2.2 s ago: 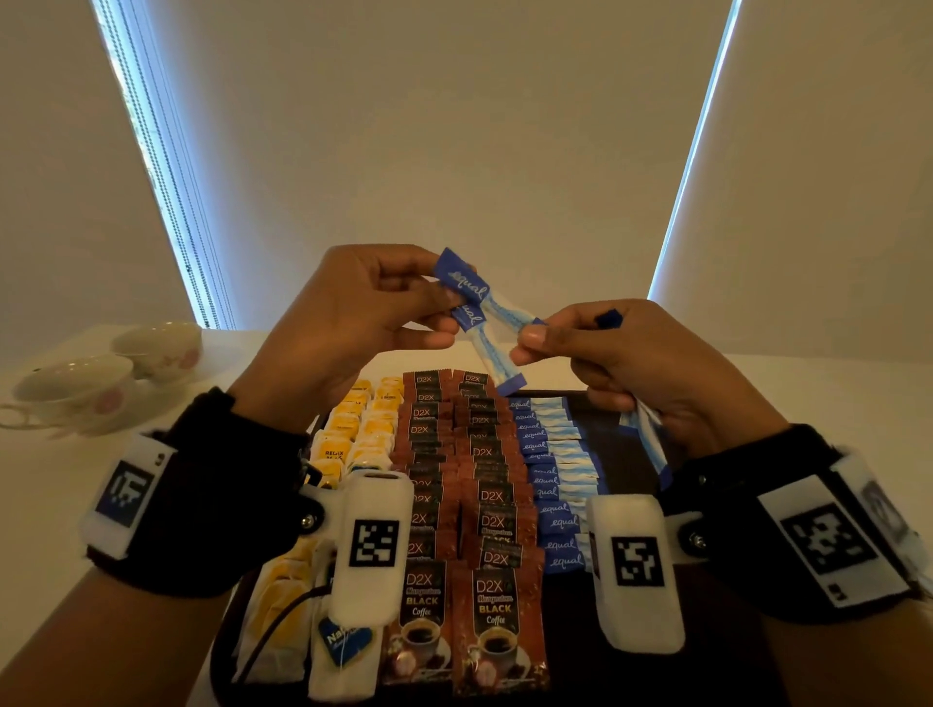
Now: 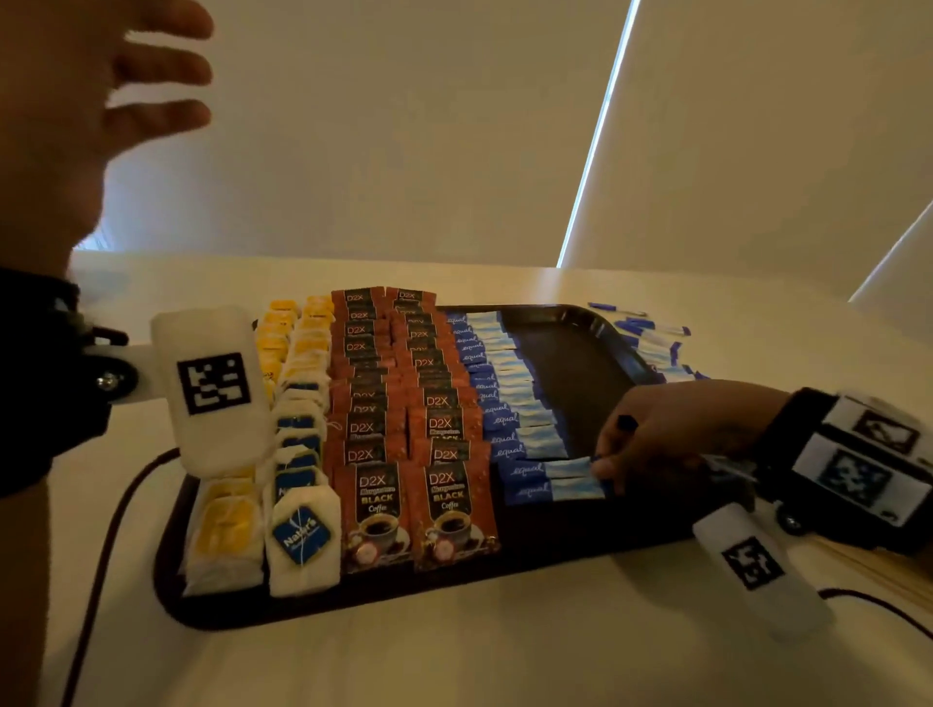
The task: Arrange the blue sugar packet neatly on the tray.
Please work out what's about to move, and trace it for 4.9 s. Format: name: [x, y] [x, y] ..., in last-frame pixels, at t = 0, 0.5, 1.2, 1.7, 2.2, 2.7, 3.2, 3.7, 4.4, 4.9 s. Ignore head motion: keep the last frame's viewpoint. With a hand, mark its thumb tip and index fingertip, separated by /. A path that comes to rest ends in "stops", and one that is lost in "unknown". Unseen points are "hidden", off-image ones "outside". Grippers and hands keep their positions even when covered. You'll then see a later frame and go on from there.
pair of blue sugar packets: [554, 480] [540, 477] [538, 465] stops
pair of blue sugar packets: [627, 426] [605, 414] [624, 346] [589, 218] [549, 158] [518, 181] [511, 218] [462, 224] [433, 163] [511, 232]
right hand: [587, 470]/[600, 487] [570, 461]/[585, 475] [637, 196]/[600, 238] [676, 109]/[613, 137] [636, 160]/[607, 201] [553, 150]/[553, 195] [530, 182]/[522, 216] [484, 200]/[485, 245] [469, 216]/[458, 244] [556, 258]/[562, 283]

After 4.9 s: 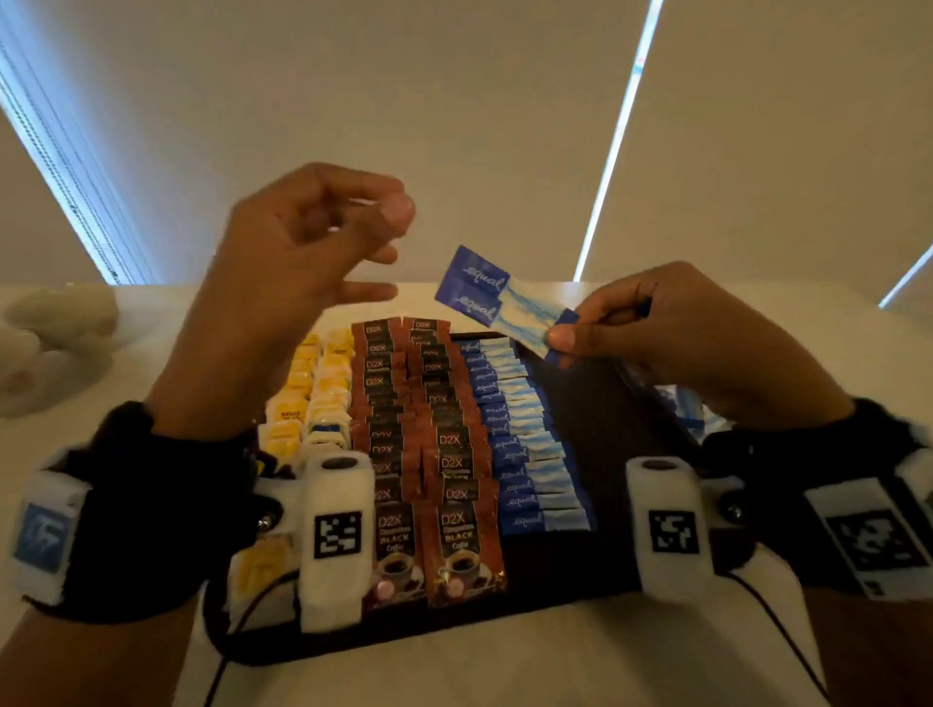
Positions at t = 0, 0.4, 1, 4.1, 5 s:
pair of blue sugar packets: [506, 305] [596, 549] [550, 548] [543, 564] [543, 564]
left hand: [404, 202]/[407, 187] [267, 139]/[271, 122] [296, 143]/[299, 130] unknown
right hand: [548, 331]/[555, 350] [627, 552]/[650, 567] [580, 537]/[608, 547] unknown

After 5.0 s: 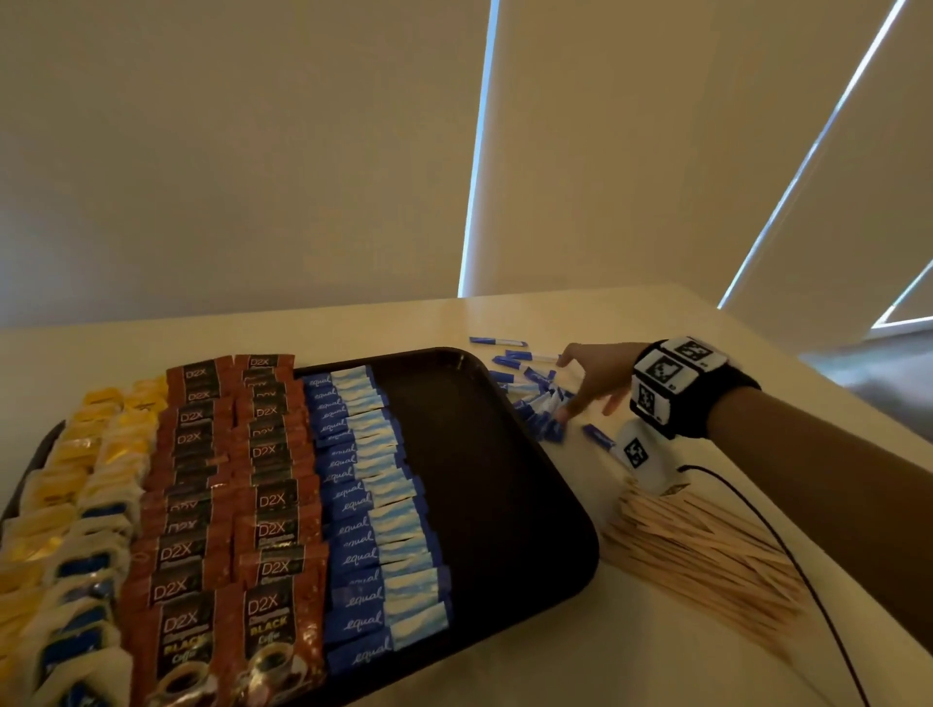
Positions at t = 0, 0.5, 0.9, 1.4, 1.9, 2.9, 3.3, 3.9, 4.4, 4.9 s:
bunch of blue sugar packets: [534, 391] hidden hidden hidden [318, 270] [251, 298] [285, 300] [271, 301] [274, 288] [301, 278]
pair of blue sugar packets: hidden hidden hidden hidden hidden [156, 321] [174, 332] [210, 386] [194, 326] [163, 292]

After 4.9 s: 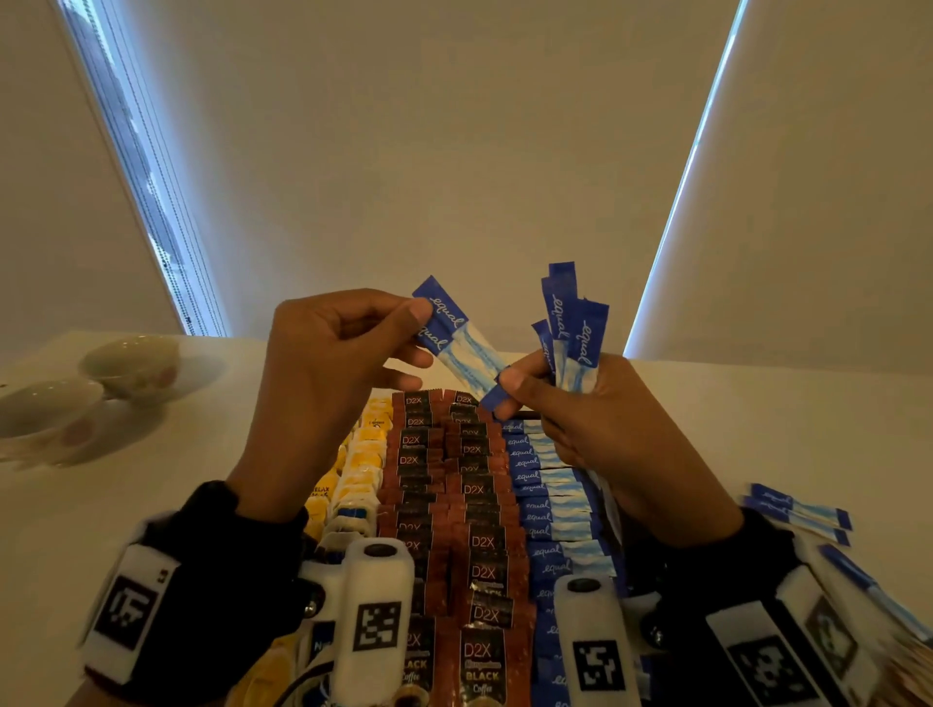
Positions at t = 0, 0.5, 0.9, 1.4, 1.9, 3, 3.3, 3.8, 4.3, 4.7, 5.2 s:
bunch of blue sugar packets: [571, 343] [559, 344] [575, 353] [601, 344] [627, 362] [539, 365] [548, 388] [596, 384] [614, 382] [590, 370] [580, 373]
pair of blue sugar packets: [461, 343] [450, 334] [468, 348] [485, 345] [574, 407] hidden hidden hidden [529, 427] stops
pair of blue sugar packets: hidden hidden hidden hidden hidden [503, 334] [498, 366] [479, 372] [462, 354] [478, 359] [481, 363]
left hand: [418, 300]/[430, 310] [409, 293]/[417, 302] [424, 304]/[432, 309] [437, 317]/[443, 321] [412, 288]/[407, 263] [503, 339]/[494, 323] [508, 345]/[493, 349] [467, 357]/[475, 350] [441, 328]/[444, 334] [463, 340]/[470, 331] [467, 343]/[465, 333]
right hand: [508, 366]/[505, 394] [505, 364]/[491, 400] [500, 382]/[504, 398] [533, 359]/[528, 383] [604, 406]/[623, 412] [495, 395]/[499, 442] [478, 415]/[499, 470] [525, 363]/[527, 420] [550, 357]/[542, 416] [531, 371]/[543, 395] [557, 339]/[535, 401]

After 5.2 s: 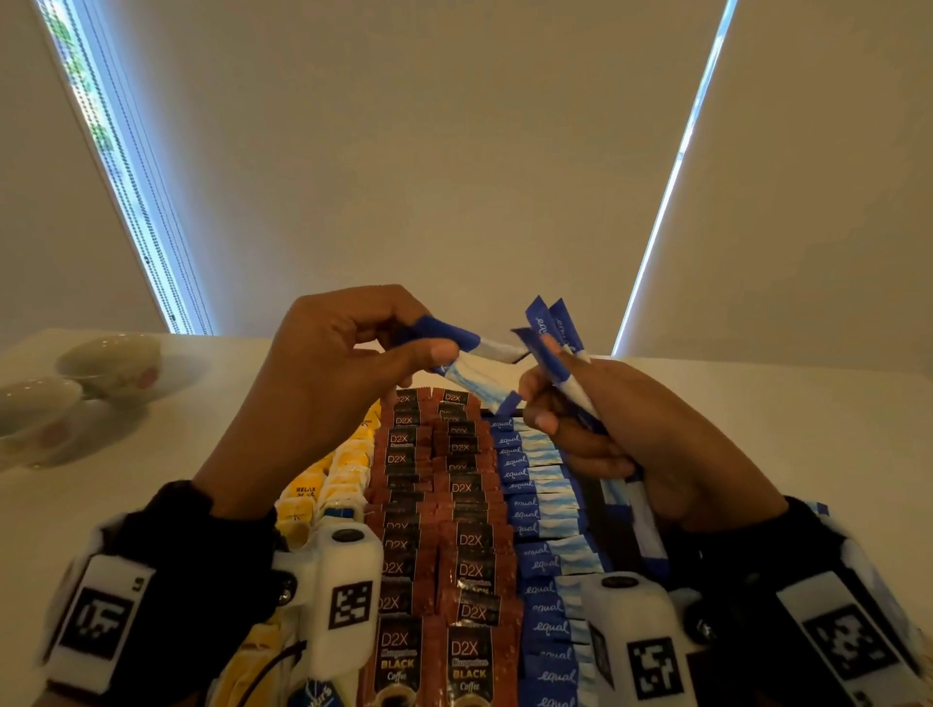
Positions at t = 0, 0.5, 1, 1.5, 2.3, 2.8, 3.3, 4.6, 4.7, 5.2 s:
bunch of blue sugar packets: [566, 372] [585, 355] [579, 351] [557, 361] [549, 367] [613, 418] [581, 433] [560, 357] [550, 366] [541, 372]
pair of blue sugar packets: [466, 361] [485, 365] [464, 337] [457, 328] [456, 331] [562, 441] [542, 454] hidden hidden hidden
pair of blue sugar packets: hidden hidden hidden hidden hidden hidden hidden [492, 409] [492, 411] [510, 415]
left hand: [452, 342]/[450, 332] [456, 353]/[466, 315] [436, 313]/[438, 303] [429, 309]/[429, 299] [436, 308]/[430, 303] [399, 270]/[375, 230] [399, 269]/[372, 240] [493, 395]/[493, 325] [496, 400]/[497, 325] [475, 403]/[482, 384]
right hand: [543, 338]/[521, 399] [547, 334]/[546, 375] [538, 337]/[538, 390] [527, 348]/[524, 378] [513, 358]/[512, 390] [590, 433]/[608, 450] [552, 446]/[585, 457] [534, 357]/[556, 434] [519, 373]/[550, 440] [509, 380]/[490, 475]

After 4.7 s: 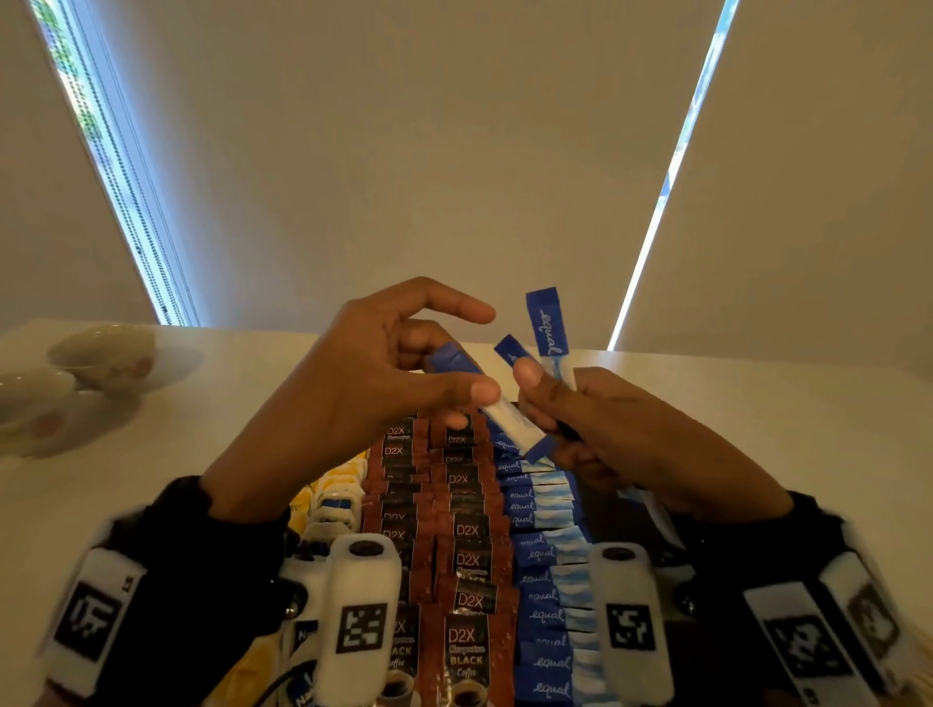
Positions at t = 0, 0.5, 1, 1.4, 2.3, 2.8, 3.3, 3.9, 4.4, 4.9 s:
bunch of blue sugar packets: [550, 357] [540, 362] [531, 404] [543, 441] [580, 373] [568, 360] [565, 362] [601, 448] [579, 422] [523, 414]
pair of blue sugar packets: [491, 401] [509, 406] [492, 425] [487, 400] [474, 350] [466, 353] [481, 354] [554, 470] [540, 475] [537, 473]
left hand: [496, 390]/[497, 316] [476, 393]/[482, 375] [480, 386]/[494, 343] [476, 367]/[466, 360] [441, 330]/[433, 319] [435, 321]/[432, 313] [458, 325]/[449, 314] [417, 281]/[409, 255] [411, 279]/[405, 257] [409, 273]/[401, 253]
right hand: [519, 364]/[549, 430] [508, 371]/[489, 464] [493, 407]/[528, 476] [508, 382]/[517, 460] [525, 363]/[540, 384] [513, 363]/[528, 393] [517, 369]/[517, 384] [578, 476]/[599, 484] [556, 465]/[573, 464] [513, 442]/[511, 424]

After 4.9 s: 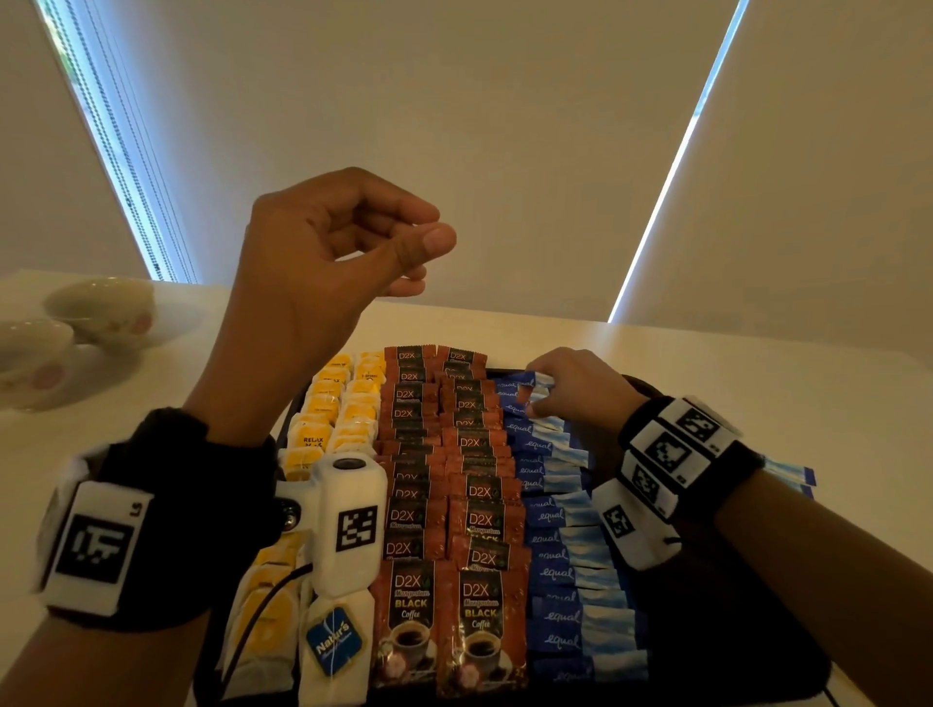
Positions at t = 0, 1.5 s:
right hand: [523, 409]/[521, 392] [525, 420]/[526, 417]

